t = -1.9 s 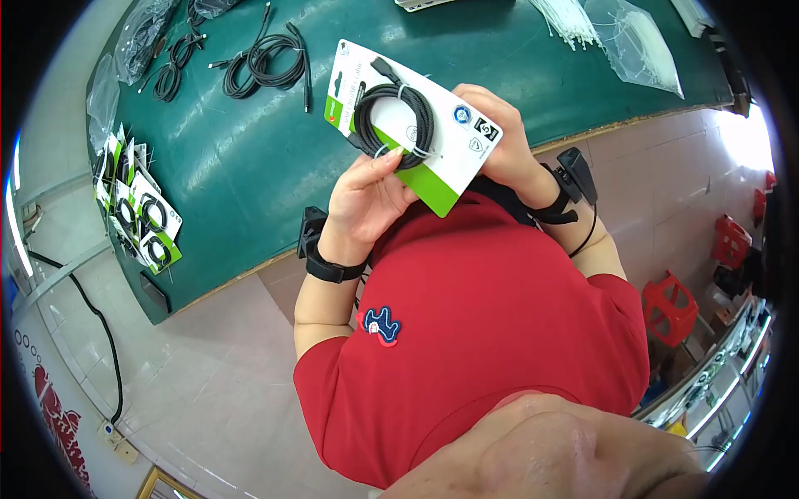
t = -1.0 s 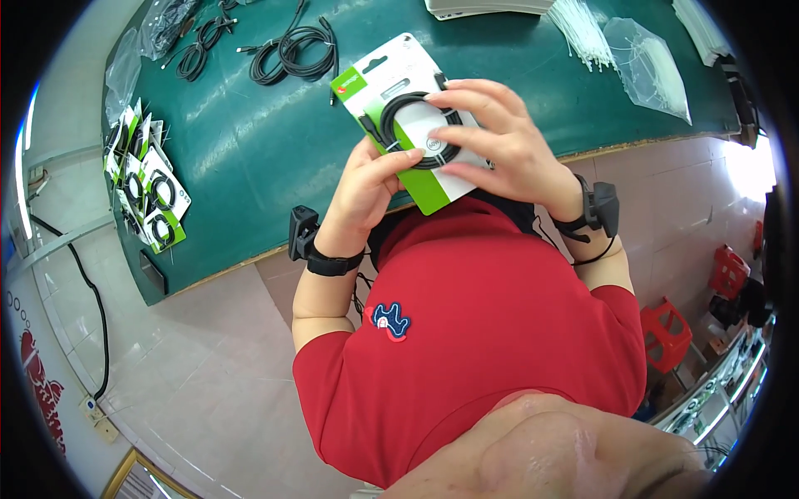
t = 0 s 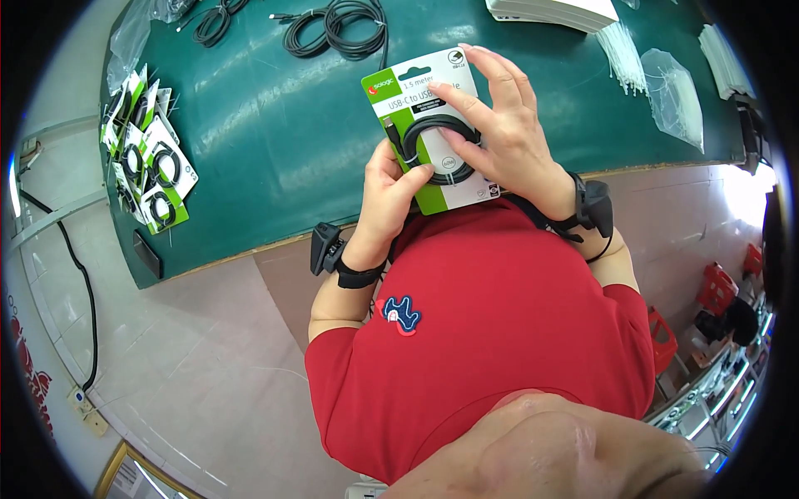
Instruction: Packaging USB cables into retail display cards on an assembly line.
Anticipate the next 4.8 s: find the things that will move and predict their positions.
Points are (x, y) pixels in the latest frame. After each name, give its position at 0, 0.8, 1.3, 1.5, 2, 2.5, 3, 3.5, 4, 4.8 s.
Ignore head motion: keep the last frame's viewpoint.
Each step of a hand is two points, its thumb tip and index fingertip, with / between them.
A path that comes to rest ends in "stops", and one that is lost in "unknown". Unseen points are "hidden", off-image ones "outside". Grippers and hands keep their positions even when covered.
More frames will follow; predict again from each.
green and white display card with coiled black cable attached: (432, 132) (442, 162) (452, 161) (442, 144) (449, 139) (423, 117) (436, 117) (433, 119) (445, 117) (437, 90)
left hand: (428, 166)/(419, 133) (438, 187)/(434, 152) (445, 187)/(443, 154) (432, 173)/(428, 142) (434, 165)/(430, 135) (402, 133)/(398, 108) (415, 134)/(412, 112) (414, 137)/(406, 114) (434, 137)/(425, 113) (430, 132)/(409, 100)
right hand: (452, 126)/(442, 82) (460, 160)/(435, 149) (458, 171)/(436, 163) (472, 133)/(462, 104) (476, 129)/(475, 103) (464, 151)/(465, 97) (482, 150)/(485, 122) (484, 141)/(478, 117) (480, 129)/(488, 73) (473, 111)/(485, 57)

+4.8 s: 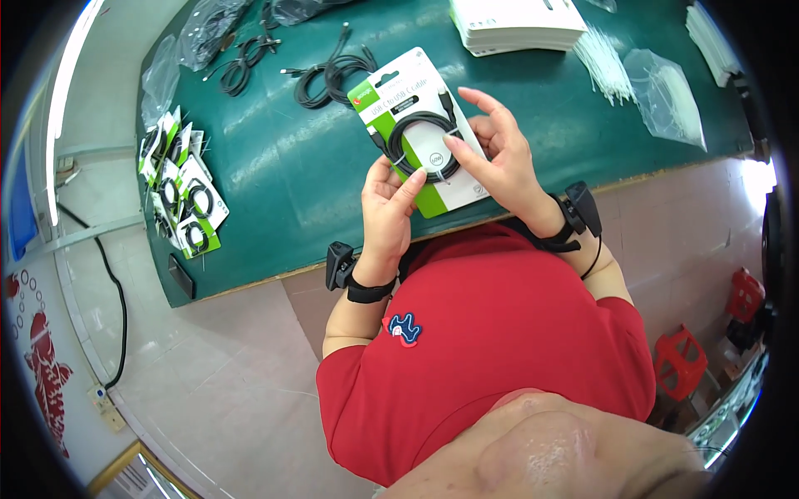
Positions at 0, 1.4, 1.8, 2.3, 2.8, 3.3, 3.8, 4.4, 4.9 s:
green and white display card with coiled black cable attached: (418, 132) (194, 168) stops
coiled black USB cable: (348, 77) (355, 82) (393, 106) (455, 159) (465, 134) (450, 146) (452, 140) (470, 143) (481, 135)
left hand: (419, 169)/(403, 142) (372, 101)/(372, 91) (363, 124)/(374, 111) (436, 150)/(448, 135) (452, 189)/(437, 136) (448, 168)/(465, 156) (403, 141)/(454, 140) (426, 137)/(477, 150) (402, 136)/(444, 116)
right hand: (454, 147)/(463, 96) (515, 151)/(509, 140) (498, 142)/(492, 128) (468, 135)/(447, 122) (485, 131)/(472, 129) (462, 161)/(449, 160) (498, 123)/(470, 120) (510, 117)/(472, 114) (511, 119)/(485, 112)

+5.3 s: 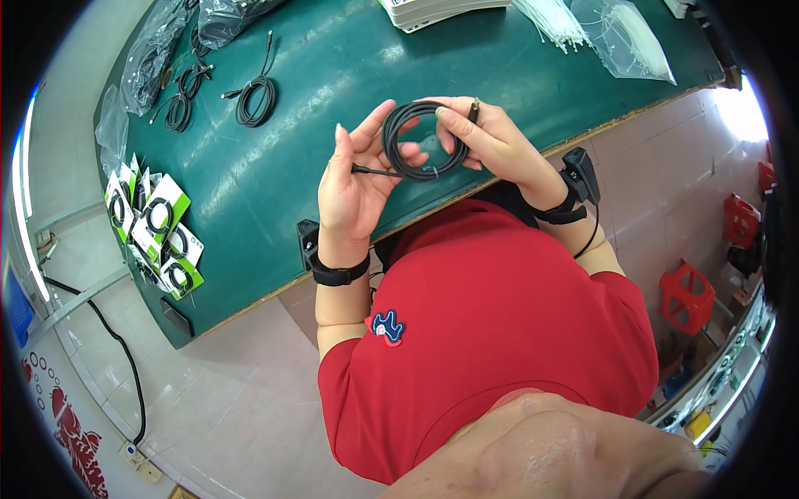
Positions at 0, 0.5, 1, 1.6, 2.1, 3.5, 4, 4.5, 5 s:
coiled black USB cable: (424, 141) (413, 143) (421, 142) (422, 143) (425, 153) (426, 139) (415, 151) (447, 150) (553, 97)
left hand: (329, 128)/(387, 104) (387, 125)/(399, 104) (386, 117)/(403, 103) (361, 118)/(403, 102) (390, 120)/(420, 114) (397, 119)/(421, 140) (375, 114)/(381, 167) (432, 102)/(412, 151) (445, 10)/outside
right hand: (445, 107)/(416, 105) (430, 108)/(414, 128) (426, 99)/(446, 140) (428, 109)/(450, 151) (426, 115)/(451, 155) (430, 87)/(458, 135) (456, 142)/(451, 110) (488, 176)/(487, 166) (562, 133)/(576, 128)

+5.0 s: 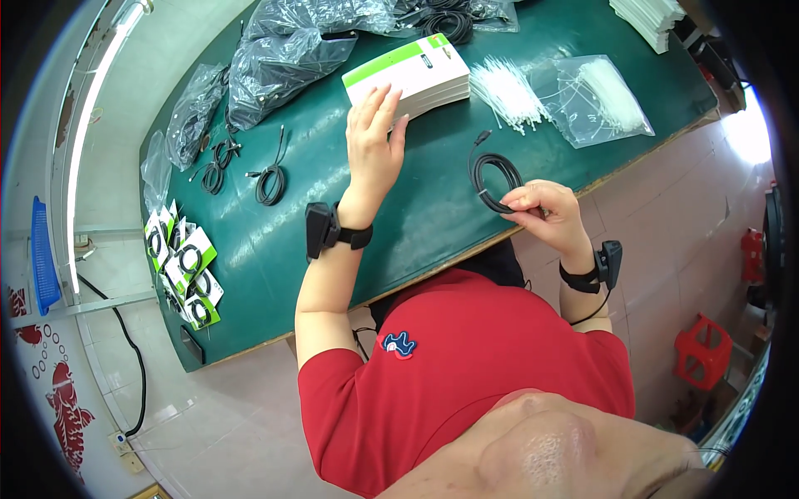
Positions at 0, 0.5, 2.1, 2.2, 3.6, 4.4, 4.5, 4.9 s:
coiled black USB cable: (498, 183) (524, 165) (399, 227) (398, 226) (393, 254) hidden hidden hidden
green and white display card: (404, 70) (399, 73) (412, 234) (411, 233) (394, 265) (406, 263) stops
white zip tie: hidden hidden hidden hidden (428, 170) (393, 210) (395, 212) (380, 217)
left hand: (402, 115)/(399, 93) (357, 112)/(360, 100) (394, 258)/(400, 251) (394, 257)/(400, 250) (379, 273)/(378, 262) (392, 254)/(393, 245) stops
right hand: (509, 216)/(518, 211) (527, 197)/(536, 186) (475, 134)/(471, 128) (487, 131)/(485, 126) (441, 113)/(431, 81) (406, 180)/(397, 174) (409, 179)/(399, 175) (425, 182)/(419, 179)

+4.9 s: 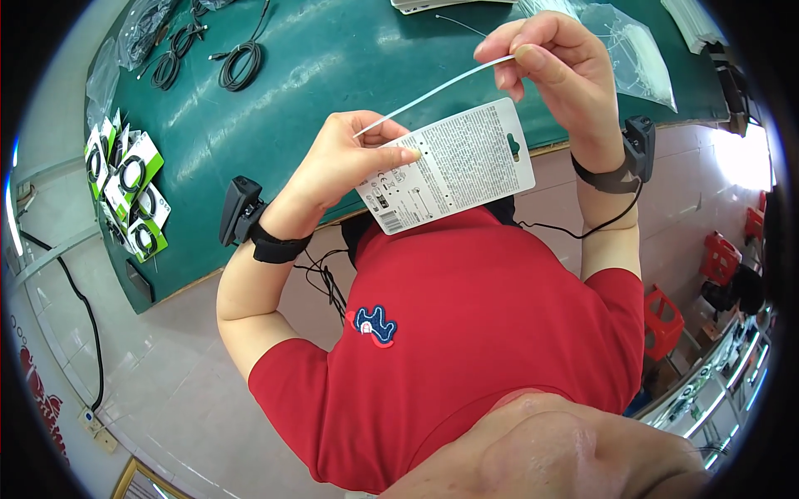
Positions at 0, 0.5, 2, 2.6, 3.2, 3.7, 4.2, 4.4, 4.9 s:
green and white display card: (446, 166) (446, 177) (448, 187) (446, 188) (447, 190) (448, 191) (443, 196) stops
white zip tie: (434, 91) (454, 102) (442, 127) (461, 133) (452, 133) (445, 135) (426, 165) hidden hidden
left hand: (412, 156)/(408, 146) (424, 160)/(417, 149) (426, 175)/(422, 164) (427, 176)/(422, 161) (426, 178)/(423, 164) (428, 177)/(424, 161) (427, 178)/(421, 164) (426, 180)/(420, 166) (431, 182)/(420, 172)
right hand: (516, 60)/(506, 54) (463, 69)/(472, 66) (442, 108)/(449, 92) (472, 123)/(476, 106) (465, 114)/(467, 100) (452, 117)/(453, 105) (437, 170)/(436, 162) (439, 172)/(437, 164) (446, 178)/(436, 172)

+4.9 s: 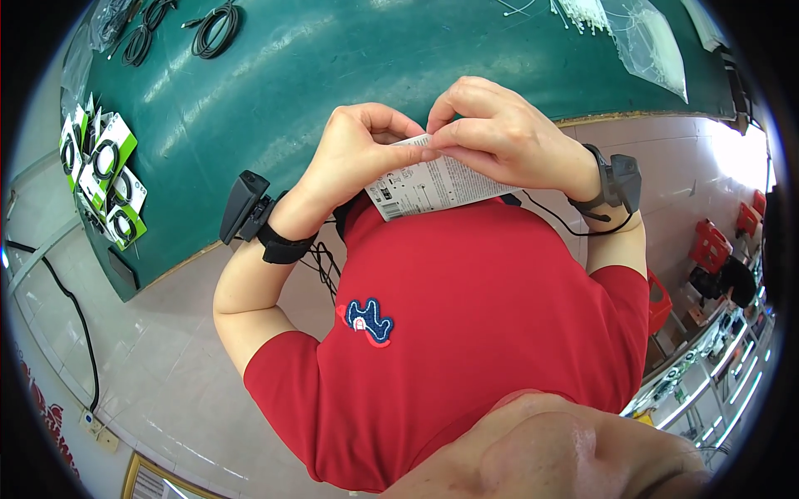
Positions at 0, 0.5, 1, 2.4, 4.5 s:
coiled black USB cable: hidden hidden hidden (417, 157) (423, 130)
green and white display card: (443, 172) (461, 167) (445, 173) (442, 179) (454, 168)
left hand: (433, 154)/(420, 141) (428, 167)/(417, 151) (418, 150)/(407, 142) (403, 201)/(416, 189) (418, 167)/(423, 157)
right hand: (451, 151)/(441, 144) (500, 151)/(494, 131) (449, 154)/(431, 144) (447, 157)/(442, 151) (463, 145)/(459, 133)

